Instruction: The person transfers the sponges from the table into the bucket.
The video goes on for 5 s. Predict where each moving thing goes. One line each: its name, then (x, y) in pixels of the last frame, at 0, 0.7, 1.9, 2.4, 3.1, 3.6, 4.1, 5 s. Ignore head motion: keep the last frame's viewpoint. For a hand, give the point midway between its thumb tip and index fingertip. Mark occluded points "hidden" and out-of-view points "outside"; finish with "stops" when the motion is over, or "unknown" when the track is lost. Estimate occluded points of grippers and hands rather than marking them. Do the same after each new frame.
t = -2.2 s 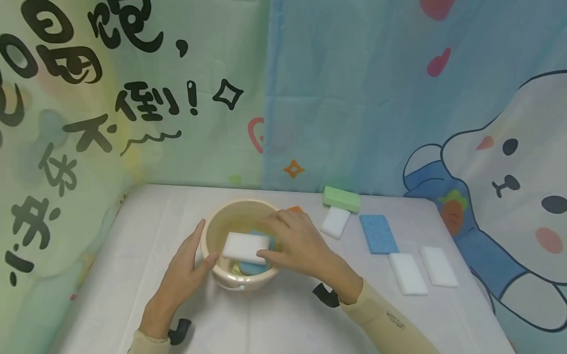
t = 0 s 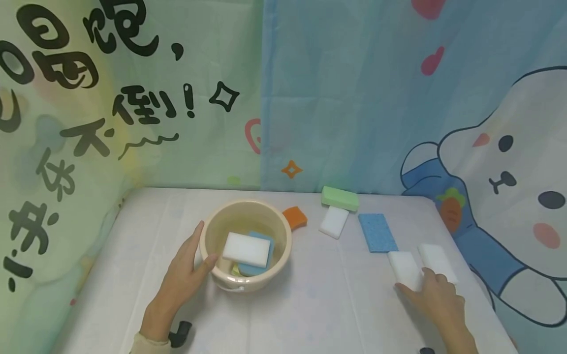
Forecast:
white sponge: (406, 270) (407, 272) (389, 244) (364, 228) (343, 219) (318, 215) (283, 215) (237, 234)
right hand: (420, 274) (423, 285) (413, 244) (390, 227) (368, 215) (345, 209) (310, 210) (261, 223)

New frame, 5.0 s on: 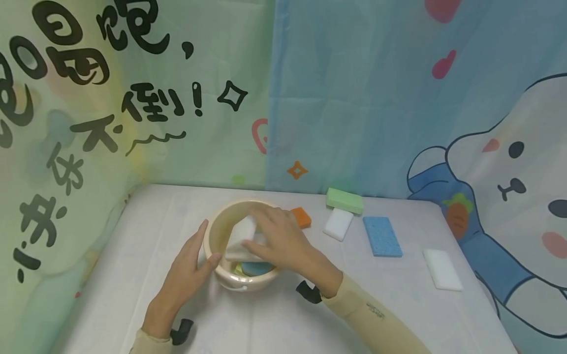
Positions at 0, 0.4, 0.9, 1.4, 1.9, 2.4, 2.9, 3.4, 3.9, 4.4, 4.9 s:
white sponge: (243, 254) (231, 239) stops
white sponge: (242, 233) (223, 229) stops
white sponge: (443, 269) (443, 269) (443, 269) (443, 269) (443, 269) (443, 269) (443, 269) (443, 269) (443, 267) (443, 267) (436, 252)
right hand: (266, 223) (260, 224) (267, 221) (287, 214) (311, 213) (349, 219) (390, 230) (429, 250) (452, 275) (455, 274) (448, 257)

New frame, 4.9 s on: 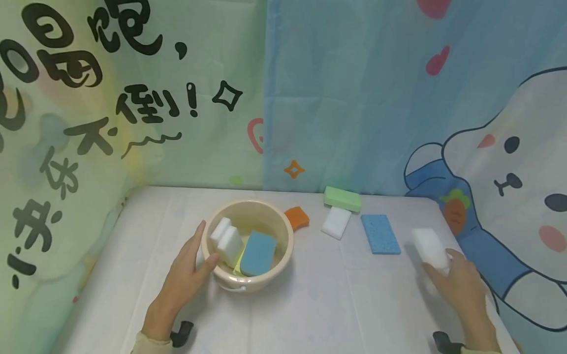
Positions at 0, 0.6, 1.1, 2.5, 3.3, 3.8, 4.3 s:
white sponge: (431, 250) (392, 228) (348, 220) (253, 254) (245, 252) (240, 250) (239, 247)
right hand: (446, 253) (411, 233) (373, 221) (281, 241) (270, 242) (265, 237) (259, 232)

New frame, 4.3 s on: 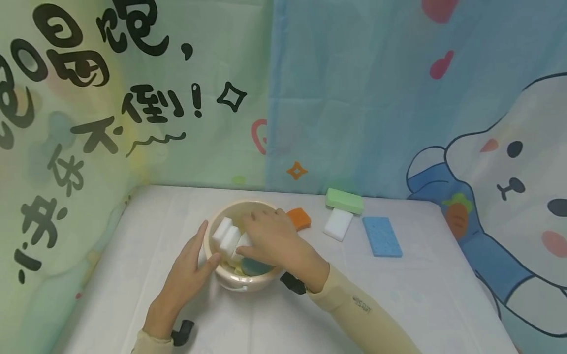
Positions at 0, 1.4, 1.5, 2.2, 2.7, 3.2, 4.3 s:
blue porous sponge: (383, 237) (383, 237) (383, 237) (383, 237) (378, 232) (376, 231) (334, 207)
right hand: (261, 232) (330, 215) (337, 215) (384, 222) (394, 234) (394, 233) (357, 210)

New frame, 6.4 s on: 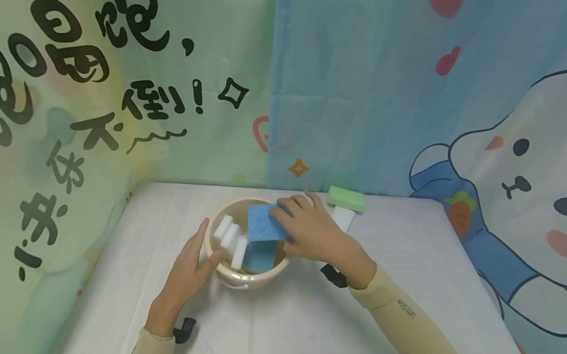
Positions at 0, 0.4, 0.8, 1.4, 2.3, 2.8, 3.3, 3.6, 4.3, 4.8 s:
blue porous sponge: (268, 222) (264, 215) (254, 217) (250, 212) (255, 210) (254, 210) (248, 215) stops
right hand: (297, 222) (292, 217) (285, 216) (281, 208) (280, 199) (280, 197) (276, 205) (289, 202) (342, 202) (341, 208)

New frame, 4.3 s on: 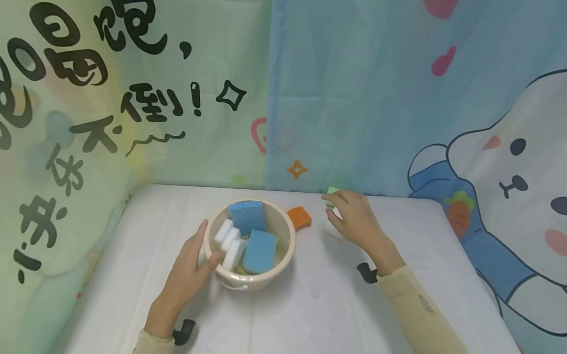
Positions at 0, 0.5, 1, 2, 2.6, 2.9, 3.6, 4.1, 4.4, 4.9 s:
orange sponge: (299, 217) (299, 217) (299, 217) (298, 219) (313, 222) (325, 221) (314, 216) (278, 227) (266, 239) (263, 245)
right hand: (341, 203) (339, 209) (318, 211) (315, 213) (335, 216) (347, 214) (336, 208) (301, 217) (286, 228) (283, 233)

